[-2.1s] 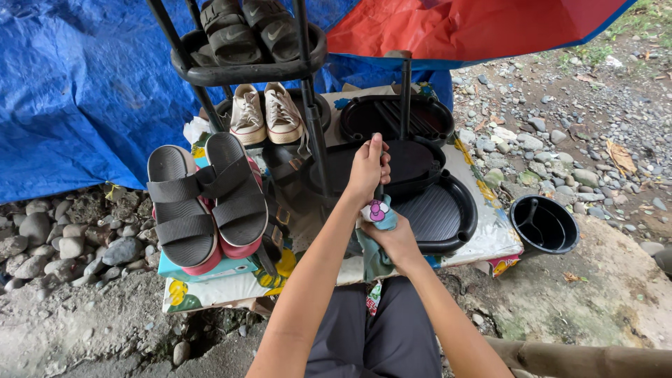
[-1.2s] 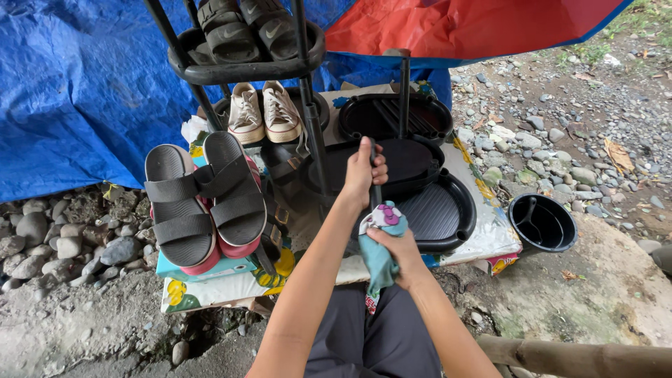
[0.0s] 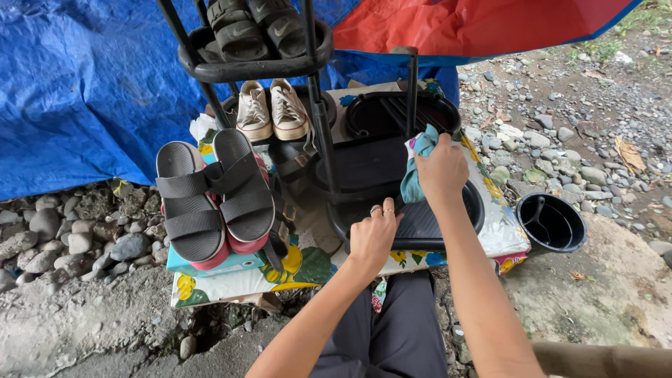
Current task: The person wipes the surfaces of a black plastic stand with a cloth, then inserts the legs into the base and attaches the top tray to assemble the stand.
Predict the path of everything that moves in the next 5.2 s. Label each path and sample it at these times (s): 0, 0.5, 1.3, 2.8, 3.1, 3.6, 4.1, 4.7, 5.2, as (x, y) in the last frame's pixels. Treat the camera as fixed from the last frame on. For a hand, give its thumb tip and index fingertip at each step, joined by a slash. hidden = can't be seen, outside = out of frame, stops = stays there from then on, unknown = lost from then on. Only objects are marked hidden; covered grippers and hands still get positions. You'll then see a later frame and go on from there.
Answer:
teal cloth with cartoon print: (419, 163) (424, 155) (438, 171) (488, 232) stops
black plastic leg tube: (399, 200) (404, 205) (390, 152) (399, 147) (430, 154) (433, 175) (456, 123) (449, 124) (445, 124)
left hand: (401, 215)/(386, 202) (398, 218)/(406, 226) (388, 174)/(379, 170) (399, 169)/(391, 170) (424, 178)/(415, 172) (427, 173)/(429, 187) (384, 186)/(390, 195) stops
right hand: (414, 149)/(440, 144) (413, 145)/(425, 137) (432, 166)/(440, 155) (491, 220)/(497, 202) (437, 161)/(427, 158) (452, 163)/(445, 144) (439, 155)/(444, 149) (432, 159)/(445, 150) (439, 160)/(446, 156)

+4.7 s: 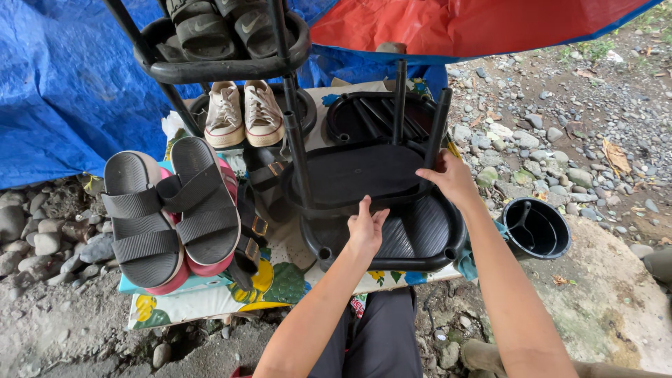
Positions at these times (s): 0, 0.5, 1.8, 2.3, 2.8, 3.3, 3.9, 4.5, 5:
black plastic leg tube: (437, 134) (433, 134) (437, 129) (493, 154) (508, 88) (515, 47) hidden hidden hidden
black oval tray with legs: (361, 176) (361, 177) (369, 179) (386, 200) (402, 182) (420, 147) (422, 124) (421, 136) (417, 141)
left hand: (365, 196)/(372, 205) (367, 197)/(370, 209) (290, 202)/(286, 184) (285, 197)/(289, 174) (272, 178)/(283, 162) (287, 162)/(276, 131) (302, 114)/(290, 97) (310, 107)/(311, 113) (306, 115)/(309, 122)
right hand: (418, 173)/(432, 162) (426, 173)/(433, 169) (451, 167)/(441, 153) (473, 208)/(472, 179) (488, 198)/(494, 181) (518, 174)/(522, 161) (529, 138)/(530, 157) (534, 136)/(541, 163) (525, 141)/(530, 168)

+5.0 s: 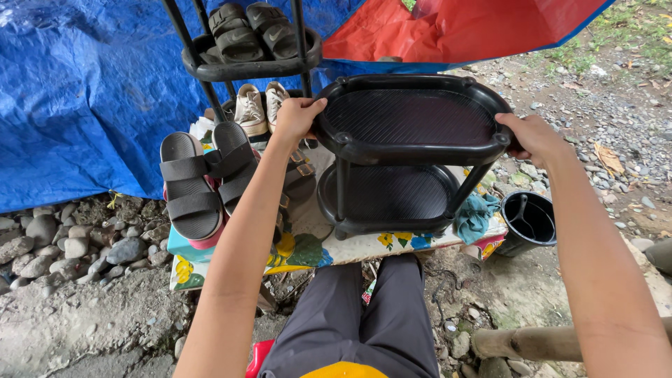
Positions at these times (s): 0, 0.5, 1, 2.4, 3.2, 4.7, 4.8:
left hand: (324, 99)/(324, 108) (327, 103)/(325, 111) (321, 102)/(313, 102) (343, 209)/(339, 201) (333, 202)/(338, 202) stops
right hand: (499, 116)/(505, 139) (501, 117)/(508, 143) (498, 115)/(502, 137) (520, 128)/(504, 125) (328, 184)/(332, 182) (344, 201)/(340, 201) (346, 202)/(343, 203)

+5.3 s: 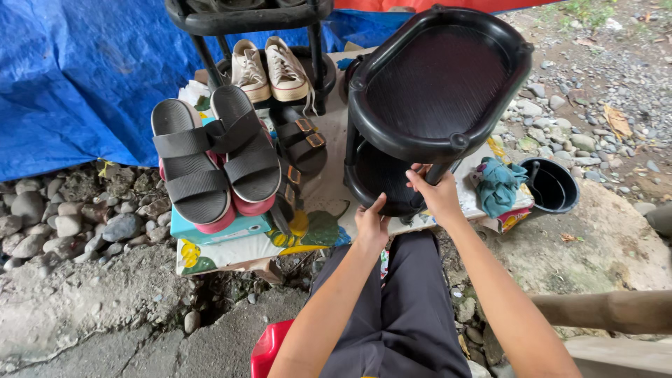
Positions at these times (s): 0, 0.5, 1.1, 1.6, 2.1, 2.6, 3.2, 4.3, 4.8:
left hand: (383, 195)/(377, 192) (364, 186)/(338, 175) (378, 191)/(360, 182) (380, 193)/(368, 184) (383, 194)/(371, 185) (352, 183)/(349, 175) (360, 170)/(364, 172) (360, 155)/(350, 155) (362, 157)/(359, 160)
right hand: (407, 174)/(410, 170) (420, 176)/(421, 174) (405, 177)/(432, 169) (361, 139)/(367, 152) (364, 140)/(372, 159) (374, 179)/(383, 162) (363, 88)/(352, 64) (489, 99)/(491, 63) (442, 193)/(449, 175)

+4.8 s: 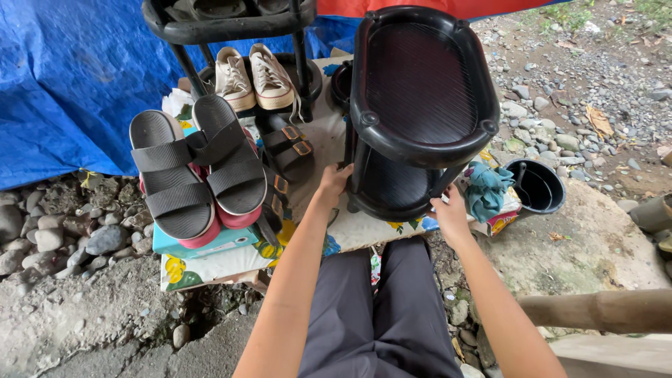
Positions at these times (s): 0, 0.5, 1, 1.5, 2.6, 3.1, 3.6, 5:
black plastic leg tube: (349, 142) (343, 95) (335, 102) (337, 110) (331, 133) (339, 154) (340, 157) (353, 155)
black oval base tray: (399, 173) (401, 167) (396, 163) (399, 162) (395, 159) (396, 161) (391, 160) (399, 164)
left hand: (353, 164)/(350, 167) (367, 176)/(360, 175) (370, 174)/(368, 173) (363, 163)/(361, 163) (324, 144)/(328, 145) (330, 168)/(336, 170) (328, 169)/(314, 168) (333, 175)/(331, 173)
right hand: (434, 200)/(441, 181) (451, 192)/(465, 177) (447, 190)/(457, 179) (438, 207)/(463, 198) (429, 205)/(462, 186) (447, 182)/(456, 174) (381, 190)/(410, 165) (335, 135)/(339, 148)

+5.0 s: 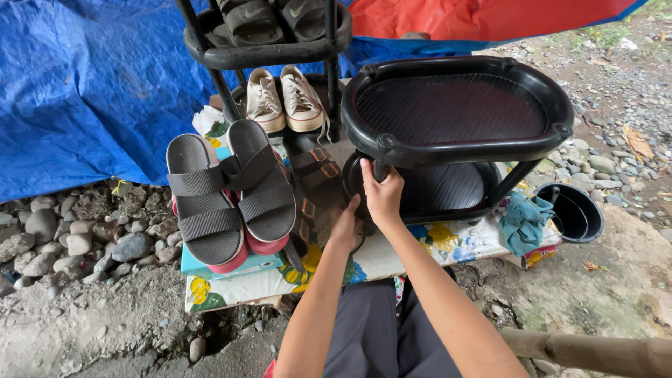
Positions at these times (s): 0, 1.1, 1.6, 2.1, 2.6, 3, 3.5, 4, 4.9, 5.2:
black plastic leg tube: (379, 178) (376, 193) (376, 179) (371, 183) (408, 198) (408, 203) (447, 202) (453, 203) (487, 207) (486, 208)
black oval tray with legs: (457, 108) (457, 108) (455, 101) (448, 104) (451, 103) (443, 105) (437, 103) (434, 102) (456, 110) (458, 112)
black oval base tray: (425, 187) (427, 188) (418, 183) (418, 184) (423, 187) (417, 190) (409, 191) (408, 196) (430, 205) (432, 206)
left hand: (357, 197)/(354, 194) (359, 195)/(358, 194) (356, 191)/(353, 189) (349, 186)/(349, 183) (370, 207)/(365, 207) (360, 201)/(353, 196) (348, 206)/(345, 206) (342, 190)/(355, 192) (378, 199)/(380, 198) (380, 200)/(382, 201)
right hand: (364, 161)/(367, 172) (371, 160)/(385, 132) (426, 181)/(437, 152) (436, 214)/(476, 209) (451, 205)/(481, 191) (424, 220)/(457, 205) (453, 213)/(463, 192) (450, 211)/(459, 193) (389, 205)/(402, 178) (380, 171)/(386, 180)

